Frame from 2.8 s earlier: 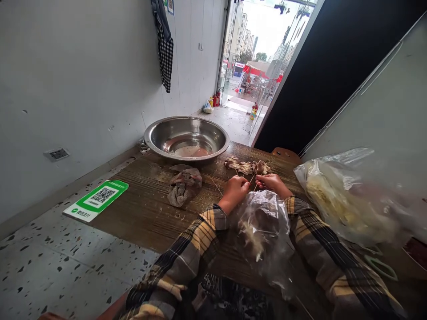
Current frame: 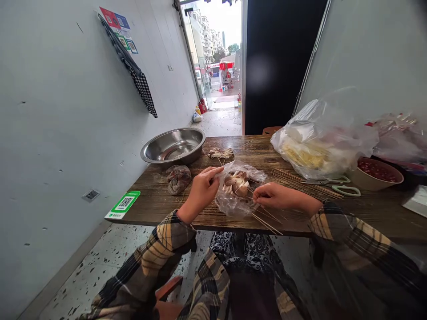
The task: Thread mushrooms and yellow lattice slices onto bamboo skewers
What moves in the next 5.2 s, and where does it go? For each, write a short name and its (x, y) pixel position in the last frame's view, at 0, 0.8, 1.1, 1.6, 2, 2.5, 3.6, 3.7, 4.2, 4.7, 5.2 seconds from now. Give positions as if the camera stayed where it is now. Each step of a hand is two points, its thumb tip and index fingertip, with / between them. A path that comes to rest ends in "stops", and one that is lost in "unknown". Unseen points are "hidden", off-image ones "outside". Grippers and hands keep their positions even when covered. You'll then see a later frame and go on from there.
left hand: (217, 179)/(226, 170) (225, 160)/(227, 161) (233, 155)/(230, 162) (233, 160)/(232, 166) (232, 163)/(232, 164) (224, 179)/(225, 168) (227, 175)/(228, 170) (226, 176)/(227, 171) (208, 171)/(213, 175) (220, 164)/(221, 167) (224, 167)/(226, 169)
right hand: (258, 202)/(256, 207) (259, 208)/(256, 215) (256, 195)/(250, 199) (252, 187)/(249, 189) (248, 186)/(245, 184) (246, 195)/(249, 197) (242, 185)/(233, 177) (240, 186)/(231, 179) (258, 161)/(253, 157) (232, 160)/(232, 163) (220, 163)/(222, 167)

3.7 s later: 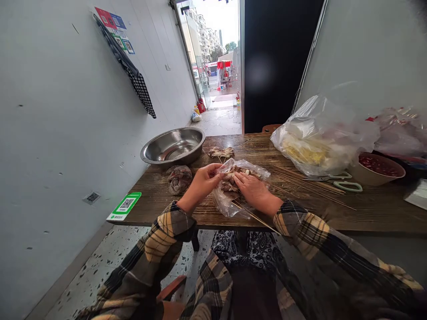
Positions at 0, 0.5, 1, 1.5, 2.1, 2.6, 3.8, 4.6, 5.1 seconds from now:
bunch of mushroom skewers: (222, 154) (222, 154) (222, 154) (217, 153) (216, 152) (223, 132) (250, 187) (240, 193) (239, 190)
left hand: (227, 175)/(228, 169) (209, 171)/(214, 174) (221, 163)/(222, 166) (225, 166)/(226, 168) (219, 161)/(222, 164) (217, 159)/(218, 163) (219, 179)/(215, 183) (220, 200)/(217, 191) (220, 200)/(216, 193)
right hand: (241, 185)/(232, 177) (259, 159)/(254, 155) (232, 159)/(233, 162) (220, 162)/(223, 166) (218, 162)/(223, 162) (225, 142)/(229, 143) (266, 219)/(263, 220) (252, 218)/(253, 218) (264, 212)/(262, 216)

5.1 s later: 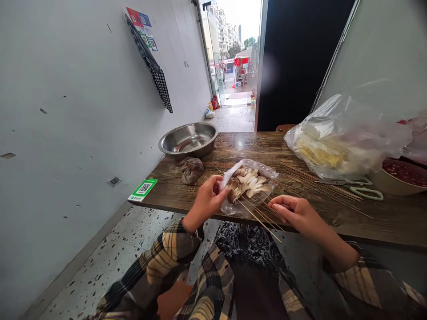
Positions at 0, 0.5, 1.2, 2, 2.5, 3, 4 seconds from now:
clear plastic bag: (248, 186) (247, 185) (246, 184) (245, 183) (246, 182) (244, 180) (244, 194)
bunch of mushroom skewers: (250, 184) (250, 184) (250, 184) (244, 176) hidden hidden hidden
left hand: (229, 190)/(225, 183) (230, 167)/(230, 173) (235, 161)/(234, 163) (240, 159)/(241, 163) (229, 211)/(242, 192) (215, 188)/(219, 190) (252, 164)/(249, 168)
right hand: (271, 205)/(269, 209) (281, 203)/(277, 203) (273, 193)/(272, 194) (251, 188)/(248, 188) (259, 170)/(263, 163) (271, 152)/(269, 155) (245, 159)/(242, 151)

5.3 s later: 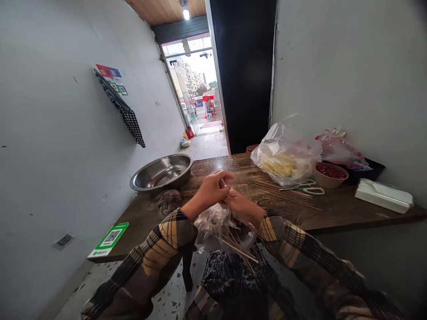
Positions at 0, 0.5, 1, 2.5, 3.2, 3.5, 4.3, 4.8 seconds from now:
clear plastic bag: (222, 227) (217, 229) (217, 230) (219, 222) (222, 217) (224, 219) (220, 222) (217, 221)
left hand: (226, 187)/(232, 181) (222, 195)/(221, 197) (221, 196)/(218, 200) (216, 202)/(220, 207) (213, 197)/(211, 202) (208, 208)/(206, 215) (215, 205)/(215, 217) (224, 218)/(223, 222)
right hand: (216, 192)/(221, 202) (218, 189)/(222, 208) (220, 190)/(219, 202) (224, 200)/(222, 202) (223, 204)/(231, 208) (236, 221)/(244, 226) (225, 211)/(229, 223) (219, 211)/(224, 219)

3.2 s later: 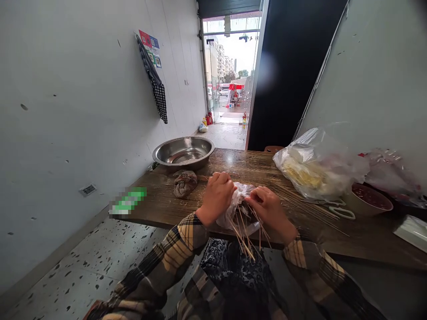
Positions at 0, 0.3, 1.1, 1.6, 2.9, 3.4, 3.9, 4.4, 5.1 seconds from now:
clear plastic bag: (242, 211) (242, 213) (240, 215) (237, 213) (233, 213) (236, 216) stops
left hand: (236, 187)/(232, 192) (227, 197)/(224, 203) (240, 196)/(236, 208) (244, 212)/(241, 215) (236, 209)/(237, 217) (234, 210)/(235, 209) (234, 219)/(233, 224) (236, 214)/(241, 215) (242, 210)/(242, 217)
right hand: (246, 198)/(253, 204) (254, 218)/(261, 225) (249, 206)/(248, 219) (244, 205)/(246, 213) (229, 207)/(231, 213) (232, 206)/(233, 217) (236, 218)/(235, 218) (241, 216)/(238, 217) (245, 209)/(244, 209)

